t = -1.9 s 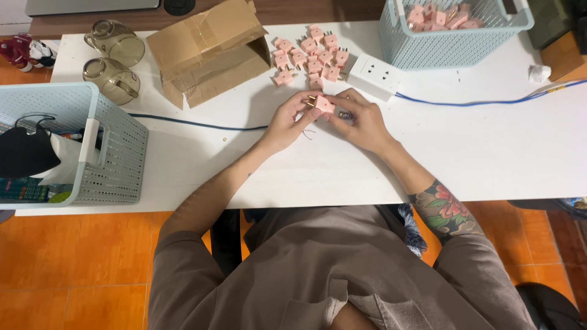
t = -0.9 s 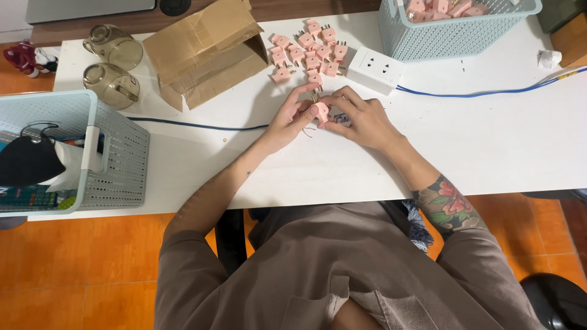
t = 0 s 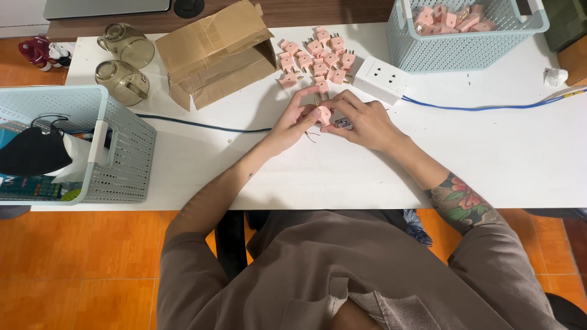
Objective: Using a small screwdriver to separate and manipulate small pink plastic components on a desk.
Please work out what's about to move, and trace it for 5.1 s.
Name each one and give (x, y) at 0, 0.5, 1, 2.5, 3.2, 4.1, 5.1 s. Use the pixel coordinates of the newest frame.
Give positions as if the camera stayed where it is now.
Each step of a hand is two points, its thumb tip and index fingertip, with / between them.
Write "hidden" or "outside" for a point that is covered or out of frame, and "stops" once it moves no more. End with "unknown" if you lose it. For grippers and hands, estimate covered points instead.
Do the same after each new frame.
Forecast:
pink plug body with brass prongs: (323, 116) (329, 116) (332, 119) (333, 131) stops
pink plug cover: (325, 115) (331, 116) (334, 119) (351, 114) stops
small clear-handled screwdriver: (342, 122) (342, 122) (342, 122) (369, 87) (355, 112) (349, 119) (348, 121)
left hand: (319, 110)/(318, 85) (320, 109)/(321, 96) (326, 113)/(335, 103) (342, 143)/(338, 120) (339, 136)/(333, 127) stops
right hand: (322, 131)/(324, 105) (329, 131)/(330, 106) (334, 132)/(336, 109) (362, 85)/(358, 68) (354, 108)/(352, 89) (352, 114)/(346, 98) (350, 115)/(340, 98)

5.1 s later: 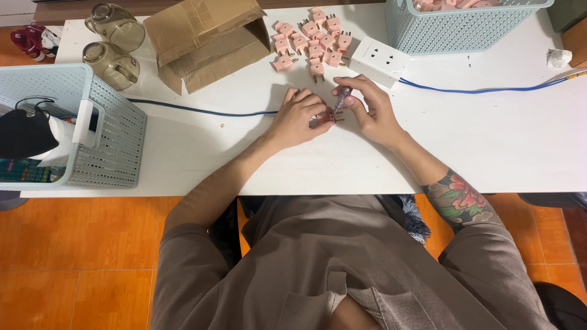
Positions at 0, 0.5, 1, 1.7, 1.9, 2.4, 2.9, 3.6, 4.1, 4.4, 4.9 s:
small clear-handled screwdriver: (341, 100) (339, 103) (339, 101) (366, 69) (359, 78) (342, 79) stops
brass plug pin: hidden hidden hidden (339, 114) (339, 114) (339, 114) (339, 114) (337, 114) (337, 113) (338, 113) (328, 104)
left hand: (332, 124)/(326, 115) (333, 124)/(328, 115) (334, 123)/(326, 114) (302, 96)/(304, 86) (299, 98)/(278, 107) (294, 88)/(275, 106) (307, 103)/(303, 118) (322, 130)/(309, 116) (322, 125)/(311, 114) (321, 125)/(311, 115) (317, 101)/(308, 104)
right hand: (344, 97)/(334, 80) (339, 101)/(333, 86) (345, 95)/(342, 76) (372, 65)/(380, 46) (369, 88)/(364, 66) (349, 91)/(347, 80) (338, 100)/(340, 94) (335, 128)/(334, 112) (340, 118)/(340, 111) (334, 118)/(342, 112) (338, 105)/(336, 105)

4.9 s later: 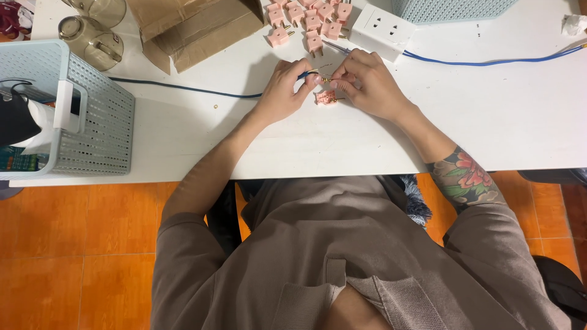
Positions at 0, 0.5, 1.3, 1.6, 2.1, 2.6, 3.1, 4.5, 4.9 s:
brass plug pin: (327, 81) (328, 81) (339, 70) (338, 72) (335, 76) (334, 81) (334, 95) stops
left hand: (316, 78)/(307, 81) (319, 79)/(304, 82) (313, 73)/(297, 87) (313, 73)/(299, 87) (314, 76)/(298, 90) (317, 82)/(301, 95) (323, 106)/(313, 93) (319, 100)/(322, 94) (320, 99)/(322, 92)
right hand: (338, 82)/(336, 82) (325, 87)/(325, 79) (334, 74)/(335, 69) (334, 75)/(333, 70) (334, 77)/(331, 74) (331, 85)/(329, 80) (334, 96)/(334, 94) (340, 94)/(338, 95) (339, 95)/(336, 94)

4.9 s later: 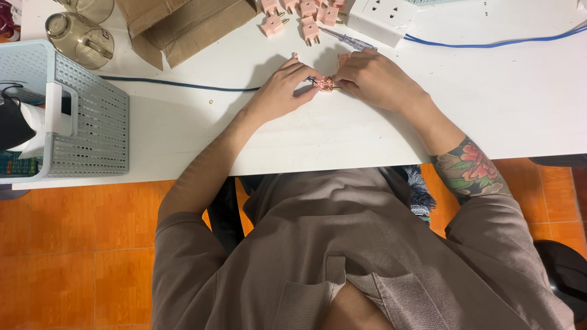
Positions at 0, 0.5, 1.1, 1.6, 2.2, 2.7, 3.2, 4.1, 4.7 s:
small clear-handled screwdriver: (349, 40) (349, 40) (365, 22) (343, 54) (344, 54) (343, 56) (335, 61) stops
right hand: (338, 83)/(334, 82) (343, 71)/(343, 68) (364, 24)/(368, 13) (347, 49)/(346, 34) (353, 50)/(341, 29) (352, 54)/(339, 33) (344, 53)/(331, 37) (348, 48)/(336, 33) (347, 48)/(336, 37)

